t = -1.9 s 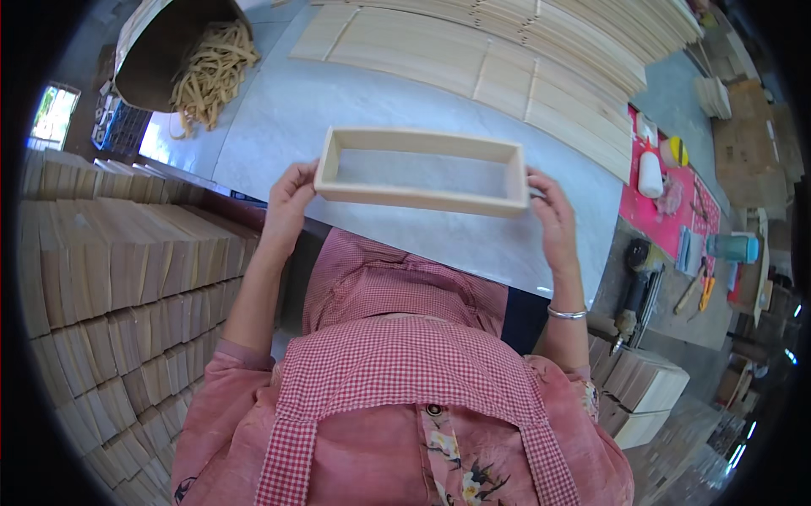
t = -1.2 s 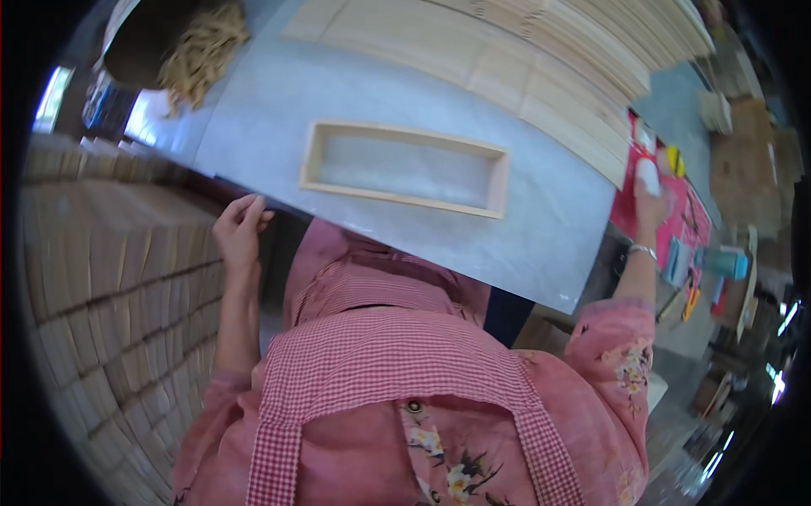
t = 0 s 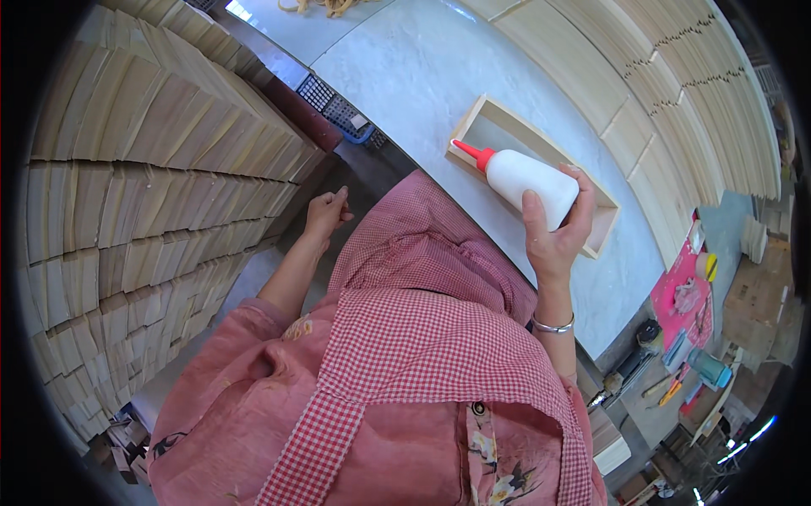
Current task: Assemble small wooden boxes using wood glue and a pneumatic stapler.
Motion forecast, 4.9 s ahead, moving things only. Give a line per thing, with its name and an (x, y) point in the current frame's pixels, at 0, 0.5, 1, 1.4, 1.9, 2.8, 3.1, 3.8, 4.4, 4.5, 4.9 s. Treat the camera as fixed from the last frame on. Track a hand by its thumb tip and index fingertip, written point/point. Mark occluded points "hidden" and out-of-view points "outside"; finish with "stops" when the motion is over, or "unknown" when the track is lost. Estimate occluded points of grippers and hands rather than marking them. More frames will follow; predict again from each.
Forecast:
white glue bottle with red nozzle: (527, 183) (543, 148) (564, 151) (601, 195) (635, 243) (635, 300) (618, 301) (538, 219) (598, 288) (605, 299) (621, 317)
left hand: (344, 187)/(345, 207) (340, 206)/(333, 211) (341, 211)/(336, 213) (346, 208)/(344, 210) (346, 206)/(345, 209) (349, 204)/(347, 207) (349, 205)/(348, 207) (338, 216)/(338, 219) (350, 211)/(350, 214) (349, 210)/(349, 213) (340, 202)/(341, 206)
right hand: (523, 193)/(564, 166) (535, 161)/(578, 139) (555, 161)/(596, 146) (590, 196)/(627, 189) (625, 242)/(654, 241) (630, 299)/(654, 300) (613, 304)/(635, 297) (532, 218)/(574, 201) (597, 287)/(627, 283) (603, 297)/(630, 294) (620, 318)/(642, 318)

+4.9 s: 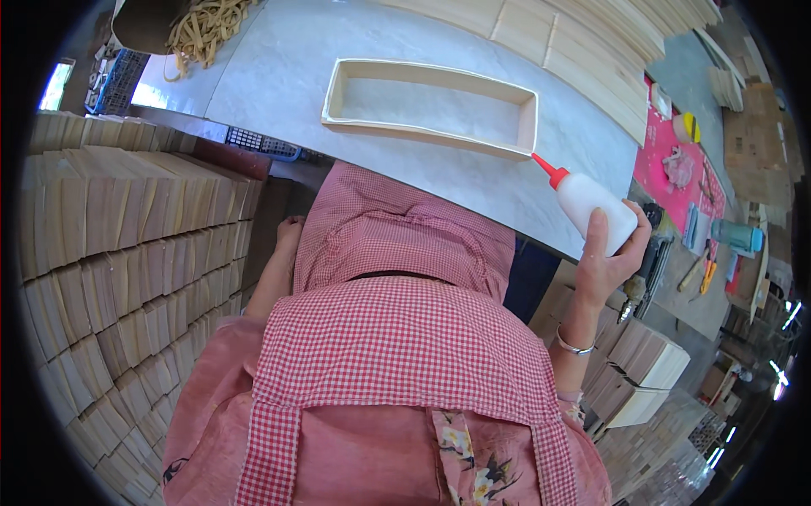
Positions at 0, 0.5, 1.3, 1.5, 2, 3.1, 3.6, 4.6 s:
rectangular wooden box frame: (432, 108) (432, 108) (437, 110) (443, 111) (445, 121) (431, 115) (420, 108) (437, 122)
white glue bottle with red nozzle: (593, 210) (670, 163) (662, 140) stops
left hand: (301, 222)/(304, 224) (290, 221)/(293, 223) (328, 108)/(335, 111) (336, 109)/(340, 115) (338, 126)/(335, 125) (326, 90)/(336, 74) (295, 122)/(300, 106) (284, 109)/(288, 85)
right hand: (596, 212)/(624, 202) (667, 165)/(680, 182) (570, 146)/(550, 146) (553, 155)/(540, 152) (546, 156)/(539, 151) (539, 120)/(534, 123) (613, 215)/(614, 212) (686, 321)/(714, 317)

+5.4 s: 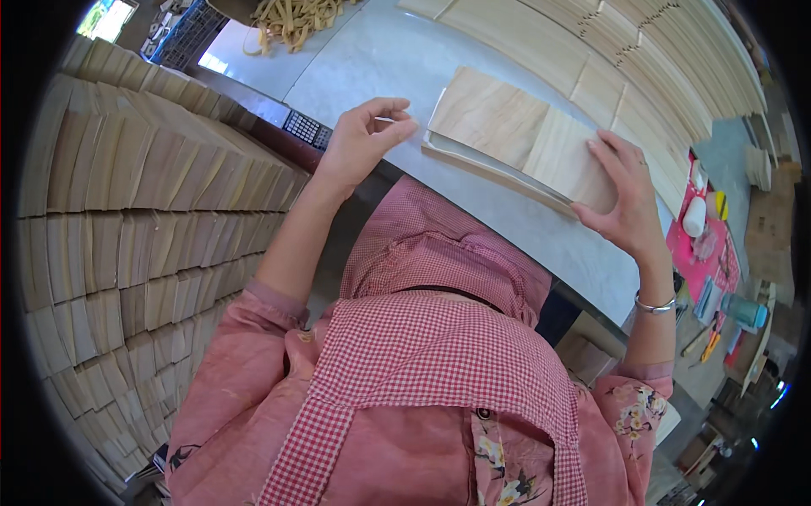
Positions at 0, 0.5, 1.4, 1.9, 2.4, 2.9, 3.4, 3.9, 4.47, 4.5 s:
rectangular wooden box frame: (504, 175) (495, 180) (498, 185) (502, 185) (536, 194) hidden hidden hidden hidden hidden
thin rectangular wooden panel: (526, 137) (511, 148) (515, 153) (522, 155) (550, 161) (532, 153) (537, 161) (534, 159) (529, 156) (526, 156)
left hand: (413, 127)/(410, 108) (420, 155)/(417, 137) (417, 152)/(411, 137) (407, 153)/(404, 138) (526, 198)/(533, 161) (547, 209)/(555, 181) (551, 210)/(554, 183) (557, 211)/(555, 186) stops
right hand: (584, 207)/(588, 145) (567, 203)/(572, 149) (601, 224)/(609, 208) (587, 228)/(588, 224) (600, 187)/(601, 179) (589, 178)/(591, 178) (593, 199)/(595, 196) (579, 228)/(579, 227) (631, 261)/(643, 256) (647, 275)/(662, 271)

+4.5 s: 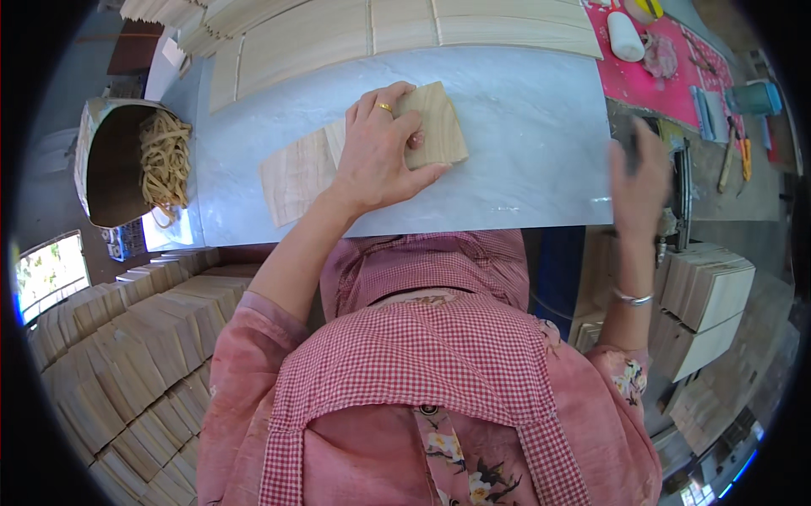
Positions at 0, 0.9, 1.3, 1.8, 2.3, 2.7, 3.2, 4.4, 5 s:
thin rectangular wooden panel: (364, 151) (371, 150) (375, 150) (376, 153) (378, 155) (379, 156) (380, 156) (384, 130) (376, 135)
yellow and black pneumatic stapler: (672, 180) (616, 168) (569, 177) (560, 156) (554, 142) (547, 106) (534, 84) (526, 153) (526, 148)
left hand: (440, 164)/(414, 147) (457, 149)/(440, 124) (460, 155)/(441, 128) (460, 154)/(445, 120) (460, 153)/(445, 122) (462, 158)/(442, 118) (463, 161)/(443, 118) (354, 181)/(325, 119) (353, 184)/(321, 122)
right hand: (609, 152)/(626, 134) (603, 188)/(617, 172) (549, 200)/(562, 179) (533, 180)/(553, 172) (530, 164)/(550, 159) (523, 132)/(546, 125) (512, 103)/(535, 97) (507, 180)/(527, 166) (505, 186)/(525, 163)

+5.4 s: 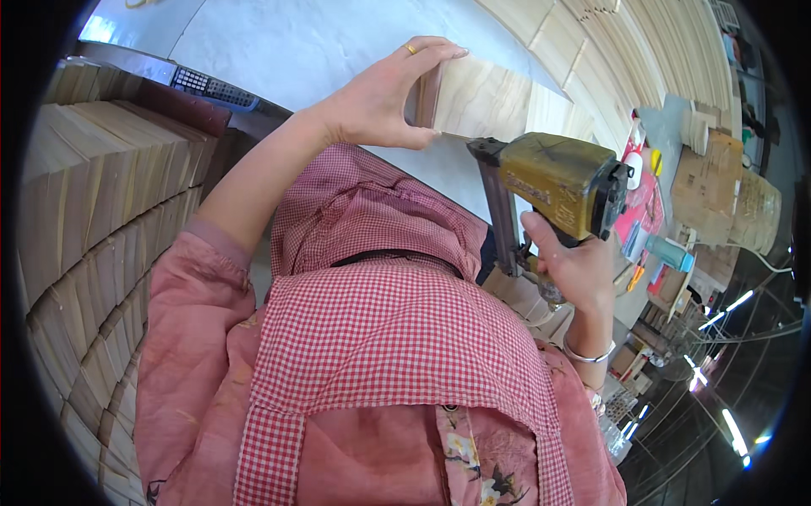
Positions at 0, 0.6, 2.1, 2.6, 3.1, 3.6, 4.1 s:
rectangular wooden box frame: (428, 99) (430, 101) (432, 89) (432, 86) (424, 88) (423, 84) (419, 75)
thin rectangular wooden panel: (509, 105) (512, 104) (495, 94) (496, 97) (515, 114) (503, 115) (497, 114)
yellow and black pneumatic stapler: (551, 200) (540, 193) (555, 76) (554, 71) (623, 138) (604, 129) (596, 122)
left hand: (422, 128)/(465, 52) (427, 129)/(465, 54) (433, 108)/(404, 37) (433, 107)/(411, 42) (508, 139)/(522, 84) (503, 144)/(517, 88) (498, 143)/(516, 81)
right hand: (532, 214)/(546, 200) (512, 204)/(527, 205) (541, 101)/(556, 88) (553, 96)/(565, 87) (614, 150)/(621, 147) (597, 144)/(605, 137) (591, 144)/(593, 137)

